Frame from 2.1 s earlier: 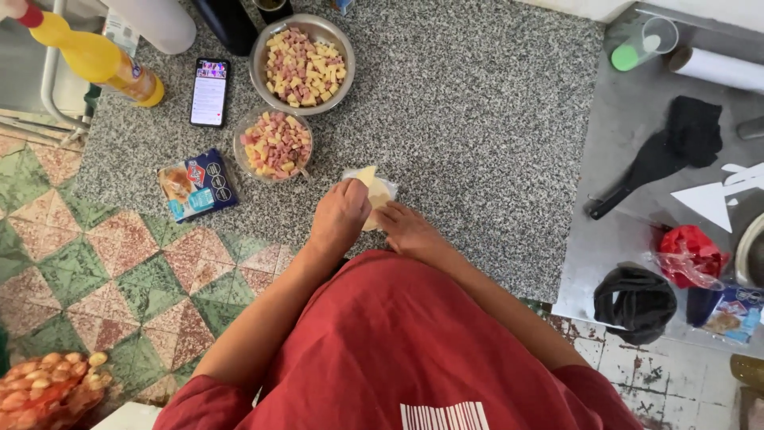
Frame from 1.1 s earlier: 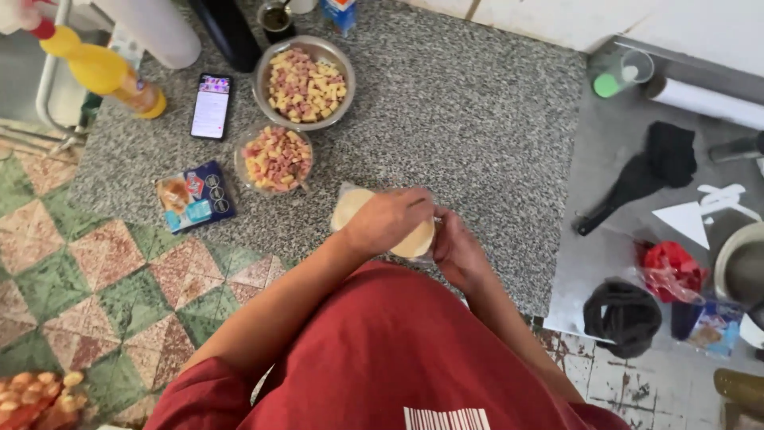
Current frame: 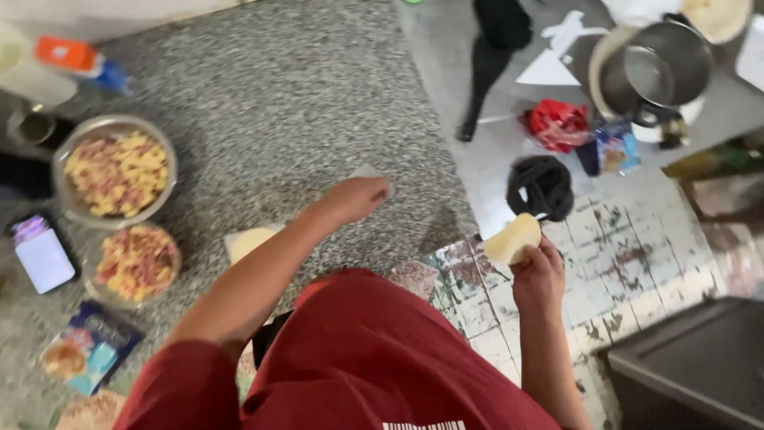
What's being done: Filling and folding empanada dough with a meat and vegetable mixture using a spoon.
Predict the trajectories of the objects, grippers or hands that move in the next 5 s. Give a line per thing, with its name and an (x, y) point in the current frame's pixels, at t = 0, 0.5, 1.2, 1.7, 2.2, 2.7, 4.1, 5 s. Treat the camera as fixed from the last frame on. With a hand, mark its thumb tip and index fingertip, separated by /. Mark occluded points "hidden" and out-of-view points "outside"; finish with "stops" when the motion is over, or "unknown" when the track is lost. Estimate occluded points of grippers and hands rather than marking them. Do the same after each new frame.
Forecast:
round dough disc: (511, 240) (529, 296) (283, 244) (124, 383) (72, 355) (85, 339) (59, 301) (75, 274)
clear plastic separator sheet: (372, 182) (476, 159) (479, 175) stops
metal spoon: hidden hidden hidden (156, 291) (124, 263) (135, 279) (99, 276) (73, 277)
left hand: (382, 202)/(384, 198) (450, 200)/(480, 180) (255, 231)/(281, 212) (86, 389)/(116, 345) (27, 362)/(64, 326) (39, 346)/(84, 324) (8, 317)/(57, 285) (28, 283)/(73, 249)
right hand: (530, 249)/(536, 241) (545, 307)/(548, 297) (304, 235)/(291, 212) (150, 304)/(148, 267) (143, 273)/(142, 264) (148, 280)/(143, 273) (132, 282)/(119, 271) (106, 292)/(90, 278)

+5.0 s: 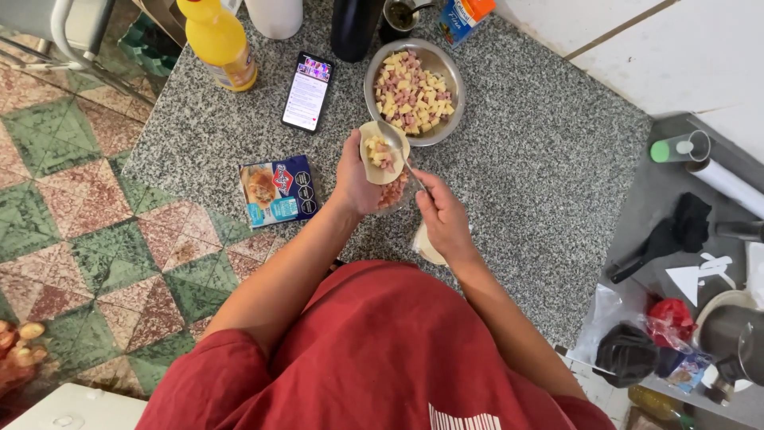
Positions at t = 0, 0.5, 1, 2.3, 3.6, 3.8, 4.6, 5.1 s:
round dough disc: (382, 152) (323, 161) (322, 173) (322, 175) (358, 165) (361, 162) (346, 170) (336, 174)
metal spoon: (406, 162) (414, 192) (403, 196) (400, 207) (380, 174) (388, 166) (399, 199) (412, 199)
left hand: (361, 132)/(390, 132) (294, 145)/(321, 138) (293, 156)/(320, 153) (290, 159)/(316, 157) (330, 142)/(366, 143) (337, 138)/(372, 140) (318, 146)/(349, 147) (307, 149)/(340, 151)
right hand: (421, 194)/(413, 173) (428, 209)/(420, 201) (422, 209)/(414, 200) (422, 219)/(410, 207) (401, 213)/(393, 191) (407, 208)/(400, 184) (408, 215)/(411, 196) (508, 344)/(486, 342)

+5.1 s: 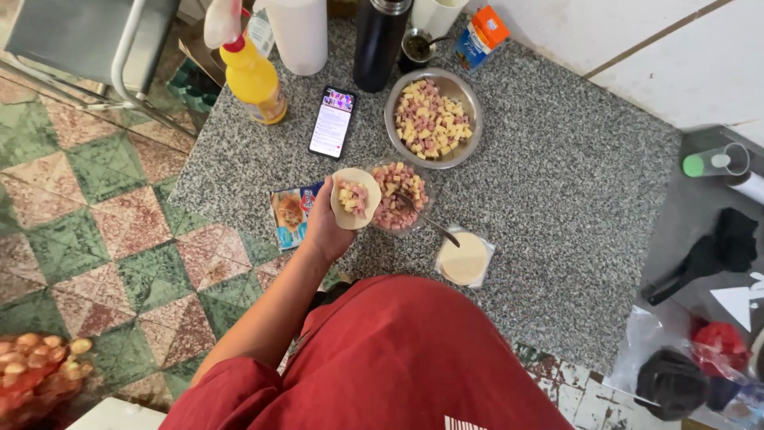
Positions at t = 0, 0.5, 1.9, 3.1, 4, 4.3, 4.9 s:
round dough disc: (355, 198) (372, 199) (411, 201) (438, 204) (434, 209) (473, 205) (535, 242)
left hand: (327, 176)/(358, 177) (347, 175)/(377, 180) (406, 189)/(410, 174) (420, 213)/(439, 193) (420, 201)/(427, 198) (473, 195)/(474, 194) (465, 188)/(459, 192)
right hand: (532, 368)/(509, 365) (543, 353)/(530, 349) (428, 208)/(424, 206) (430, 206)/(443, 191) (452, 208)/(450, 199) (489, 201)/(487, 201) (563, 244)/(552, 244)

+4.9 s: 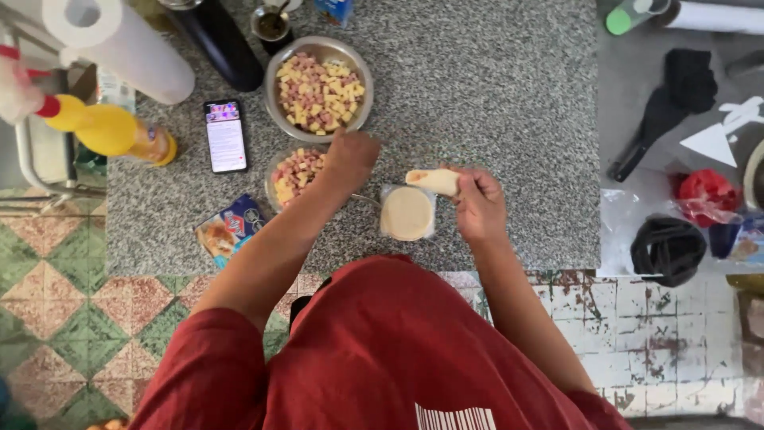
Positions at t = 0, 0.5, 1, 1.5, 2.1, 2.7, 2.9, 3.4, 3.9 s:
round dough disc: (434, 180) (478, 202) (464, 185) (438, 182) (415, 187) (404, 191) (408, 191) (405, 194) (397, 206)
left hand: (372, 149)/(369, 156) (381, 160)/(380, 164) (451, 169)/(464, 167) (432, 184)/(428, 174) (407, 174)/(407, 174) (409, 180)/(410, 178) (400, 177)/(404, 170) (394, 177)/(390, 171) (403, 182)/(396, 182)
right hand: (461, 171)/(452, 175) (513, 204)/(498, 195) (489, 179)/(472, 172) (462, 173)/(449, 171) (429, 178)/(431, 163) (409, 184)/(407, 180) (419, 180)/(414, 176) (419, 185)/(415, 188) (402, 196)/(401, 187)

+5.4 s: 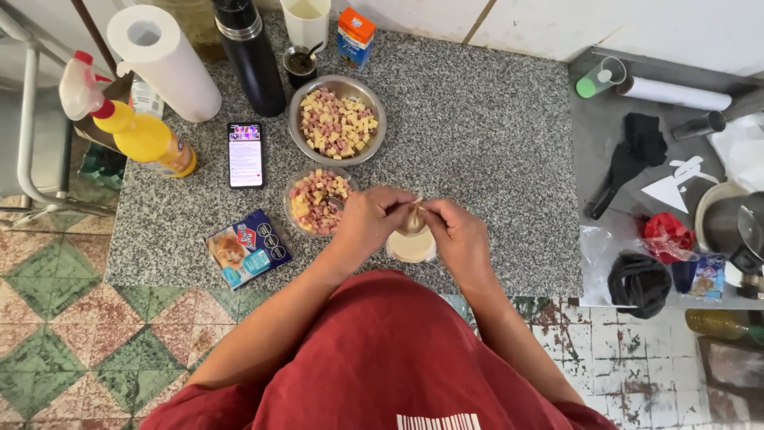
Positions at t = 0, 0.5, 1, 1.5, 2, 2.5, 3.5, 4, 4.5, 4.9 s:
round dough disc: (413, 219) (411, 226) (409, 217) (419, 209) (414, 212) (416, 202) (454, 124) (416, 45) stops
left hand: (413, 205)/(419, 197) (411, 223)/(414, 218) (405, 205)/(407, 200) (412, 205)/(409, 182) (413, 206)/(407, 199) (406, 213)/(407, 188) (343, 253)/(341, 238) unknown
right hand: (420, 212)/(420, 208) (419, 218)/(417, 213) (416, 213)/(421, 199) (438, 203)/(434, 201) (423, 210)/(424, 198) (421, 209)/(426, 189) (456, 123)/(453, 119) (423, 47)/(422, 41) (436, 110)/(437, 100) (435, 219)/(428, 204)

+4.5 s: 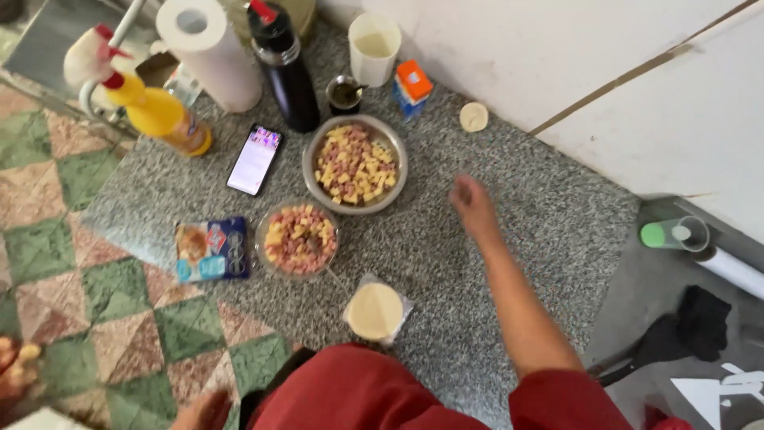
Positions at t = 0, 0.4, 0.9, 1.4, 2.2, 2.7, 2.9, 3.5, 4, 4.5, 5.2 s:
clear bowl of diced ham and cheese: (297, 239) (297, 239) (293, 226) stops
stack of dough discs with plastic sheets: (376, 311) (376, 311) (376, 311) (339, 300) (310, 292) (316, 311) (324, 322) stops
round dough disc: hidden hidden hidden hidden (329, 289) (329, 289) (339, 286) (335, 271) (360, 316) (368, 329) (483, 397)
clear plastic separator sheet: hidden hidden hidden hidden hidden hidden hidden hidden hidden (356, 365) (409, 362)
left hand: (240, 394)/(239, 381) (314, 320)/(313, 303) (291, 273)/(284, 259) (319, 335)/(331, 296) (312, 307)/(313, 305) (328, 300)/(328, 296) (336, 324)/(343, 298) (323, 285)/(327, 283) (352, 319)/(360, 313) (371, 343)/(378, 341) (376, 336)/(377, 335)
right hand: (452, 192)/(460, 181) (398, 303)/(401, 283) (395, 316)/(407, 294) (363, 302)/(368, 284) (373, 353)/(380, 337) (345, 348)/(347, 327) (343, 338)/(340, 320) (349, 334)/(345, 312) (407, 306)/(374, 301) (386, 321)/(380, 302) (498, 425)/(507, 414)

